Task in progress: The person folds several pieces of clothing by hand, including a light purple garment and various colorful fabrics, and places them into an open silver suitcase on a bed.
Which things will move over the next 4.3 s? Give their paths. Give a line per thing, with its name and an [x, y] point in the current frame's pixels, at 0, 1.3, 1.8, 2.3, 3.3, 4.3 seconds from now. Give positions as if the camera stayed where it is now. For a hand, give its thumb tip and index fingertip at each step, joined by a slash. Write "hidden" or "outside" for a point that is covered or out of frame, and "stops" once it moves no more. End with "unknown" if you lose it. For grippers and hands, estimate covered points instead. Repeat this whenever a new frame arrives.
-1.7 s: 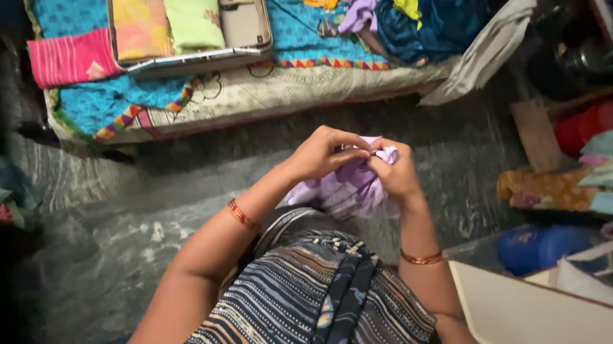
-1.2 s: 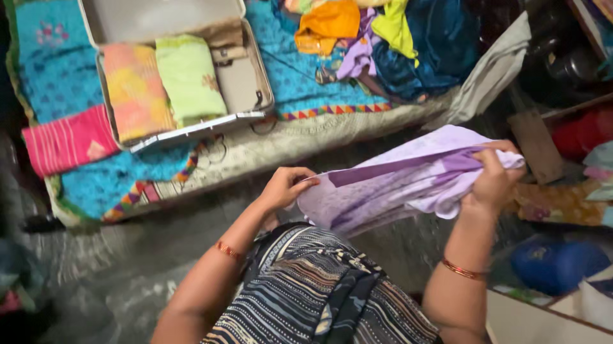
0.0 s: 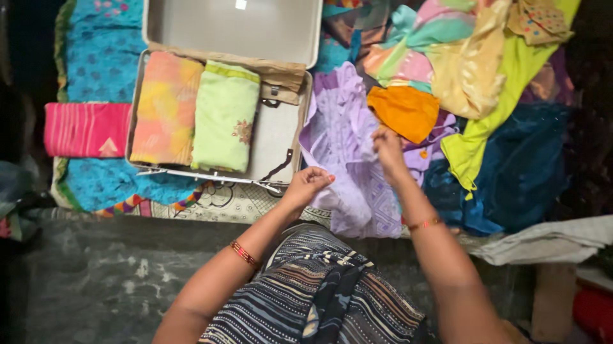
light purple patterned saree: [350, 153] [351, 133] [362, 134] [369, 160] [358, 192] [408, 198]
left hand: [330, 177]/[328, 180] [332, 181]/[334, 178] [353, 197]/[352, 192] [353, 216]/[354, 213] [301, 217]/[315, 222] [376, 188]/[381, 188]
right hand: [377, 143]/[373, 136] [360, 170]/[365, 171] [364, 188]/[366, 182] [361, 222]/[364, 214] [443, 331]/[442, 324] outside

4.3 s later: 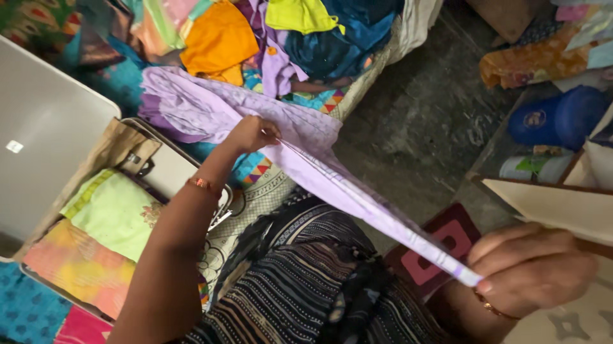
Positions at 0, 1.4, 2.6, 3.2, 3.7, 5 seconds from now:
light purple patterned saree: [287, 148] [288, 150] [258, 155] [249, 153] [255, 151] [256, 170]
left hand: [275, 148]/[277, 142] [265, 173]/[262, 171] [218, 144]/[220, 138] [298, 151]/[302, 140] [291, 170]/[286, 161] [316, 164]/[316, 160]
right hand: [495, 292]/[483, 282] [470, 48]/[479, 41] [329, 179]/[321, 148] [282, 149]/[282, 132] [313, 158]/[316, 152] [309, 176]/[308, 149]

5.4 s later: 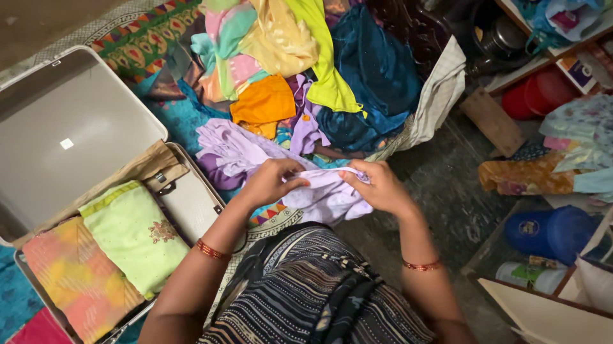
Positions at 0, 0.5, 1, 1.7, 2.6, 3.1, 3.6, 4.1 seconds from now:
light purple patterned saree: [292, 174] [303, 175] [277, 160] [305, 170] [276, 162] [300, 172] [309, 174] [308, 178]
left hand: [306, 184]/[303, 173] [288, 177]/[291, 171] [318, 169]/[318, 163] [303, 186]/[302, 175] [321, 184]/[325, 178] [306, 192]/[303, 182] [300, 179]/[298, 171] [310, 189]/[321, 172]
right hand: [341, 174]/[349, 177] [368, 167]/[377, 172] [323, 174]/[321, 170] [359, 166]/[362, 162] [320, 192]/[321, 180] [347, 181]/[350, 171] [357, 180]/[360, 169] [355, 193]/[361, 184]

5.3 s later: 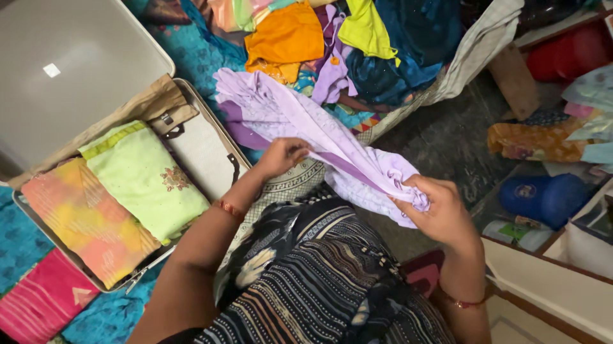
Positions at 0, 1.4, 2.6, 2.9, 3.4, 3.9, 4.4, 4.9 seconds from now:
light purple patterned saree: [324, 143] [354, 178] [393, 194] [411, 184] [425, 181] [424, 177] [449, 199] [378, 169]
left hand: [310, 152]/[314, 148] [308, 155]/[305, 153] [393, 205]/[391, 189] [363, 182]/[369, 166] [355, 176]/[361, 165] [340, 142]/[341, 140] [363, 141]/[365, 144] [421, 201]/[420, 206]
right hand: [395, 198]/[401, 188] [458, 205]/[457, 209] [450, 204]/[445, 193] [517, 182]/[510, 184] [547, 185]/[538, 186] [530, 177]/[528, 188] [548, 191]/[539, 192] [417, 206]/[414, 188]

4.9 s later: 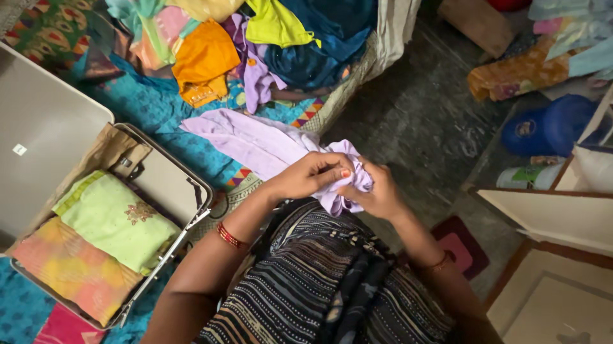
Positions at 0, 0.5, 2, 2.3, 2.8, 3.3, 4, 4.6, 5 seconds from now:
light purple patterned saree: [302, 153] [337, 160] [342, 174] [333, 169] [362, 154] [432, 140] [473, 169] [461, 191] [410, 180]
left hand: [346, 173]/[349, 178] [319, 166]/[313, 152] [348, 162]/[351, 167] [347, 179]/[349, 182] [331, 169]/[330, 155] [292, 131]/[290, 123] [291, 173]/[291, 165] [268, 124]/[276, 118] [312, 1]/outside
right hand: [347, 179]/[345, 163] [400, 152]/[396, 143] [370, 166]/[362, 166] [343, 193]/[348, 166] [392, 151]/[395, 142] [527, 133]/[553, 115] [612, 175]/[607, 117] [604, 221]/outside [509, 197]/[530, 171]

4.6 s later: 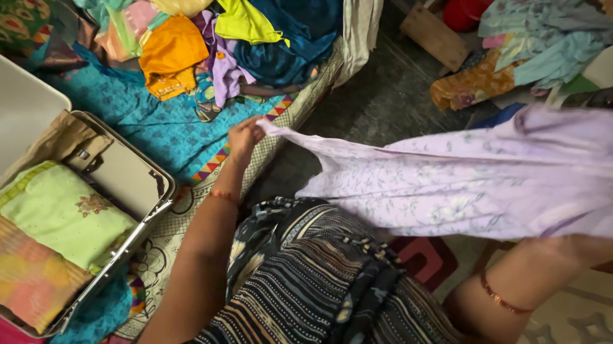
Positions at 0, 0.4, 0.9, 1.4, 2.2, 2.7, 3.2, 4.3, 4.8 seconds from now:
light purple patterned saree: [450, 177] [401, 169] [276, 97] [216, 76] [248, 93] [251, 101] [242, 101] [240, 100] [239, 97]
left hand: [257, 119]/[265, 113] outside outside [300, 92]/[298, 52] [297, 82]/[301, 52] [294, 87]/[294, 58] [307, 99]/[304, 66] [300, 90]/[297, 60] [299, 92]/[295, 62]
right hand: [585, 197]/[598, 154] [496, 181]/[514, 155] [262, 99]/[257, 68] [301, 60]/[308, 37] [334, 72]/[327, 57] [324, 89]/[322, 76] [313, 83]/[310, 80] [318, 84]/[317, 82] [316, 79]/[316, 75]

